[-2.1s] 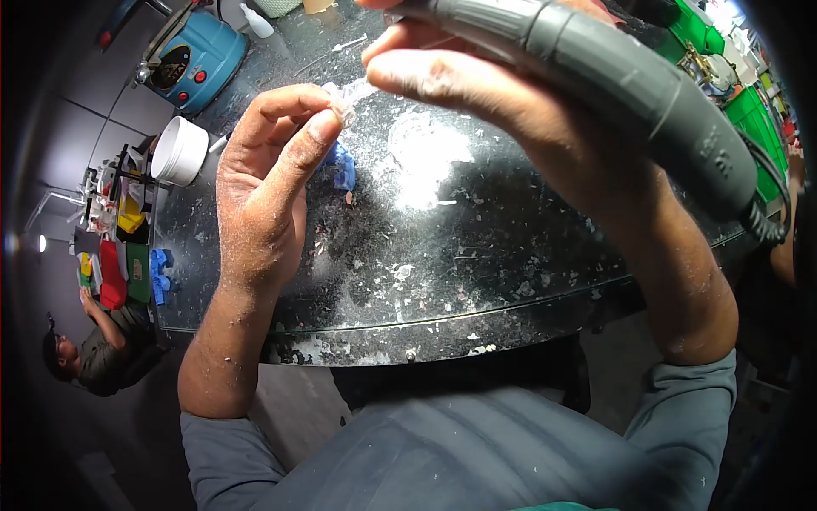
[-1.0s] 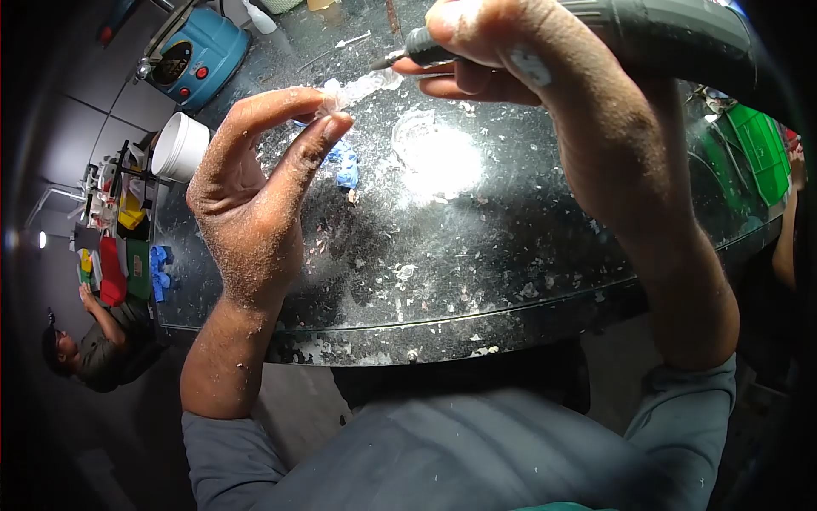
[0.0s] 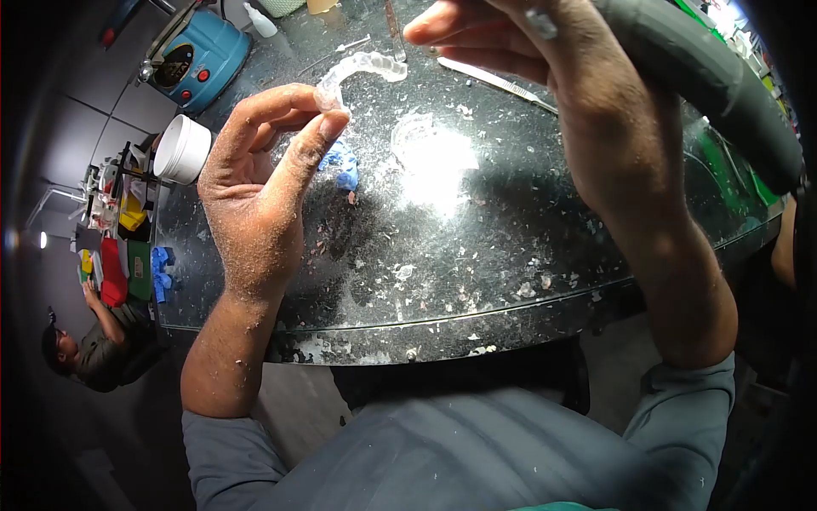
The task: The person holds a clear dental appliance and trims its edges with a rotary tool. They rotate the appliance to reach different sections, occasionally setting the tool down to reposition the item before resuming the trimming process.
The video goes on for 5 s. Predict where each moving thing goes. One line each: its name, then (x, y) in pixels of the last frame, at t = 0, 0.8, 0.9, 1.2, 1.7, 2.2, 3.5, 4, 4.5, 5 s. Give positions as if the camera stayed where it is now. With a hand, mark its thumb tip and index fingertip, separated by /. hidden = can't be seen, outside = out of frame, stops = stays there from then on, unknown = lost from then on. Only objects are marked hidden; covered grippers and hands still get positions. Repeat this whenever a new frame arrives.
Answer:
clear dental appliance: (360, 63) (352, 107) (354, 101) (341, 95) (350, 102) (345, 74) (311, 113) (359, 122) (346, 124) (351, 118)
dark gray rotary tool: (683, 74) (545, 140) (551, 126) (557, 117) (525, 146) (558, 106) (468, 202) (480, 188) (495, 200) (514, 192)
tapered metal grinding bur: (354, 49) (318, 21) (325, 14) (336, 7) (315, 4) outside (292, 52) (276, 75) (279, 116) (288, 110)
right hand: (417, 38)/outside (395, 94)/(346, 5) (395, 88)/outside (399, 88)/outside (389, 110)/(340, 24) (399, 87)/outside (364, 153)/(327, 129) (357, 175)/(342, 47) (377, 208)/(367, 63) (375, 213)/(371, 81)

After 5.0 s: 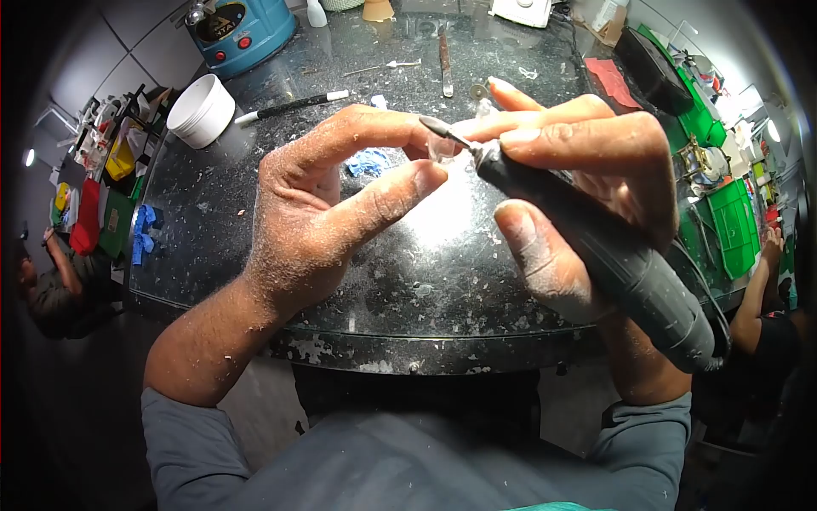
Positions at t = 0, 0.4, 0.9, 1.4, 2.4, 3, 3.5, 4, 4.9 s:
clear dental appliance: (449, 148) (452, 111) (447, 102) (445, 97) (425, 112) (430, 135) (436, 121) (439, 137) (433, 133)
dark gray rotary tool: (597, 245) (601, 254) (601, 253) (606, 254) (619, 232) (564, 209) (593, 195) (585, 197) (576, 176)
tapered metal grinding bur: (439, 129) (435, 154) (430, 148) (432, 147) (461, 105) (450, 62) (481, 56) (463, 63) (473, 78)
left hand: (422, 194)/(429, 140) (414, 182)/(422, 133) (406, 176)/(415, 130) (410, 166)/(421, 131) (425, 171)/(420, 134) (402, 126)/(412, 120) (394, 128)/(419, 109) (419, 153)/(418, 133) (418, 147)/(416, 127)
right hand: (484, 236)/(527, 144) (492, 228)/(531, 150) (492, 231)/(526, 150) (495, 235)/(523, 155) (521, 182)/(539, 114) (450, 166)/(468, 92) (482, 142)/(493, 83) (468, 153)/(473, 90) (479, 133)/(481, 83)

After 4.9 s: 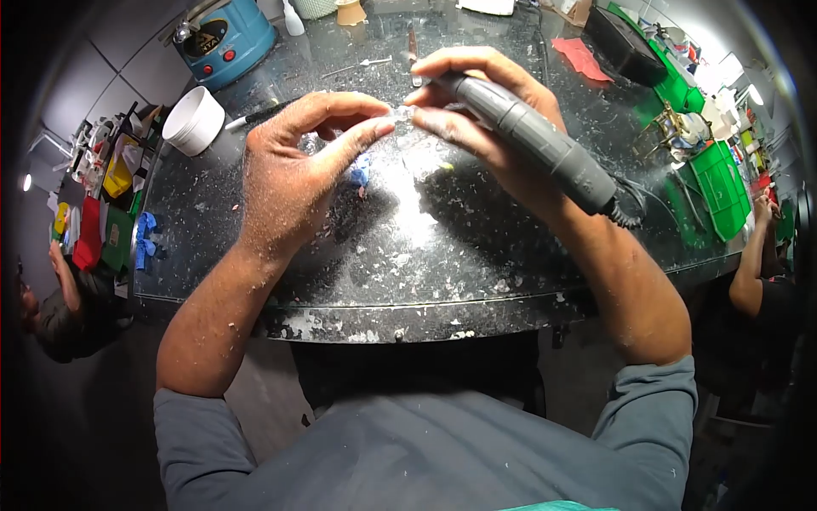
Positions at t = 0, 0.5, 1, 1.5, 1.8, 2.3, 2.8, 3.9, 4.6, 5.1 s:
clear dental appliance: (401, 118) (385, 134) (385, 134) (385, 134) (385, 134) (385, 134) (385, 134) (385, 134) (385, 134) (396, 136)
dark gray rotary tool: (526, 134) (526, 129) (478, 146) (439, 127) (477, 147) (423, 112) (426, 102) (478, 116) (494, 118) (514, 159)
tapered metal grinding bur: (414, 59) (407, 67) outside outside outside hidden hidden (389, 104) (389, 104) hidden
small white-tipped polishing bit: (374, 61) (374, 61) (374, 61) (374, 61) (374, 61) (369, 59) outside outside (545, 11) (655, 224)
left hand: (382, 127)/(379, 111) (412, 148)/(414, 54) (537, 216)/(486, 240) (494, 182)/(485, 220) (507, 201)/(488, 230) (420, 96)/(464, 190) (419, 99)/(455, 179) (480, 118)/(464, 197) (497, 195)/(489, 205) (457, 154)/(448, 126)
right hand: (432, 107)/(428, 64) (520, 123)/(484, 158) (537, 81)/(407, 102) (448, 111)/(408, 108) outside (369, 55)/(371, 48) outside outside (432, 117)/(485, 148) (550, 62)/(534, 209)

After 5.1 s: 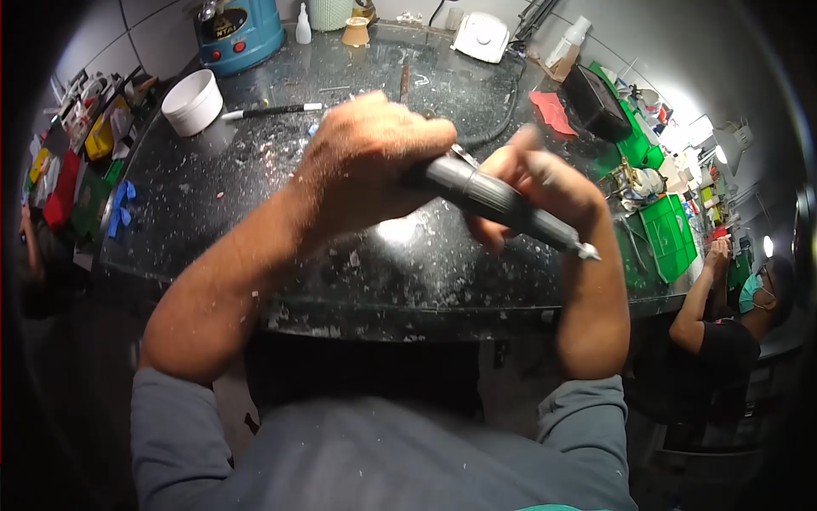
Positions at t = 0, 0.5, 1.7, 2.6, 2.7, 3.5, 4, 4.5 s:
clear dental appliance: (379, 158) (388, 162) (405, 131) (416, 94) (419, 96) (411, 87) (402, 109) (400, 108)
dark gray rotary tool: (479, 192) (546, 111) (500, 145) (513, 133) (514, 133) (510, 139) (491, 168) (492, 162)
small white-tipped polishing bit: (590, 253) (446, 78) (427, 89) (438, 80) (435, 78) (433, 74) (413, 78) (421, 74)
left hand: (434, 182)/(432, 159) (397, 149)/(382, 129) (380, 108)/(387, 101) (389, 120)/(396, 84) (395, 127)/(401, 89) (372, 98)/(399, 97) (370, 103)/(403, 107) (374, 102)/(406, 102)
right hand: (520, 125)/(490, 232) (511, 89)/(480, 79) (427, 127)/(435, 101) (449, 106)/(449, 80) (447, 111)/(450, 84) (447, 115)/(447, 89) (433, 131)/(452, 94) (432, 134)/(452, 95)

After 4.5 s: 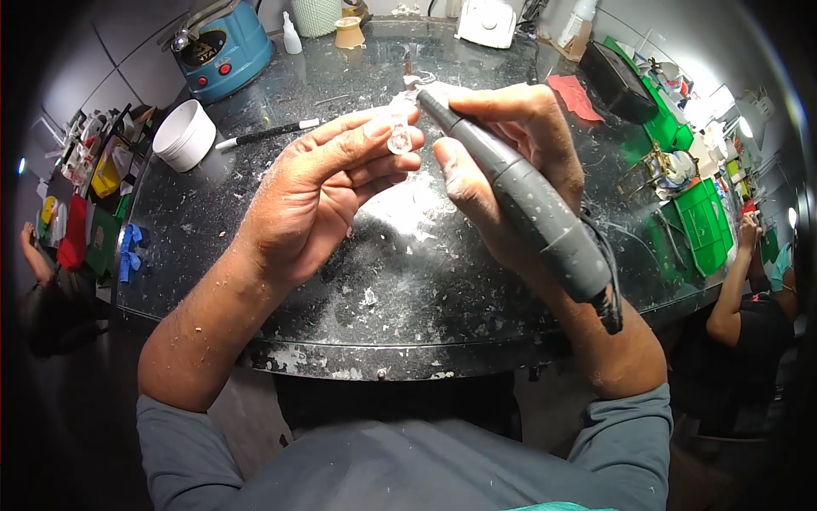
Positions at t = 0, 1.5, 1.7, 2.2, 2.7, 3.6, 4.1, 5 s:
clear dental appliance: (401, 118) (401, 90) (399, 90) (396, 109) (406, 89) (402, 100) (402, 99) (402, 90)
dark gray rotary tool: (517, 185) (530, 206) (531, 205) (518, 205) (514, 213) (511, 208) (510, 211) (527, 213)
small white-tipped polishing bit: (411, 80) (416, 76) (418, 75) (399, 83) (385, 95) (395, 82) (396, 85) (401, 90)
left hand: (361, 122)/(404, 114) (376, 123)/(392, 93) (372, 123)/(388, 92) (362, 120)/(392, 104) (360, 118)/(394, 103) (361, 121)/(395, 105) (362, 121)/(395, 101) (364, 118)/(387, 88)
right hand: (438, 155)/(458, 103) (460, 164)/(479, 102) (461, 165)/(485, 102) (443, 169)/(462, 116) (440, 168)/(453, 112) (443, 167)/(456, 115) (445, 169)/(456, 119) (451, 175)/(470, 119)

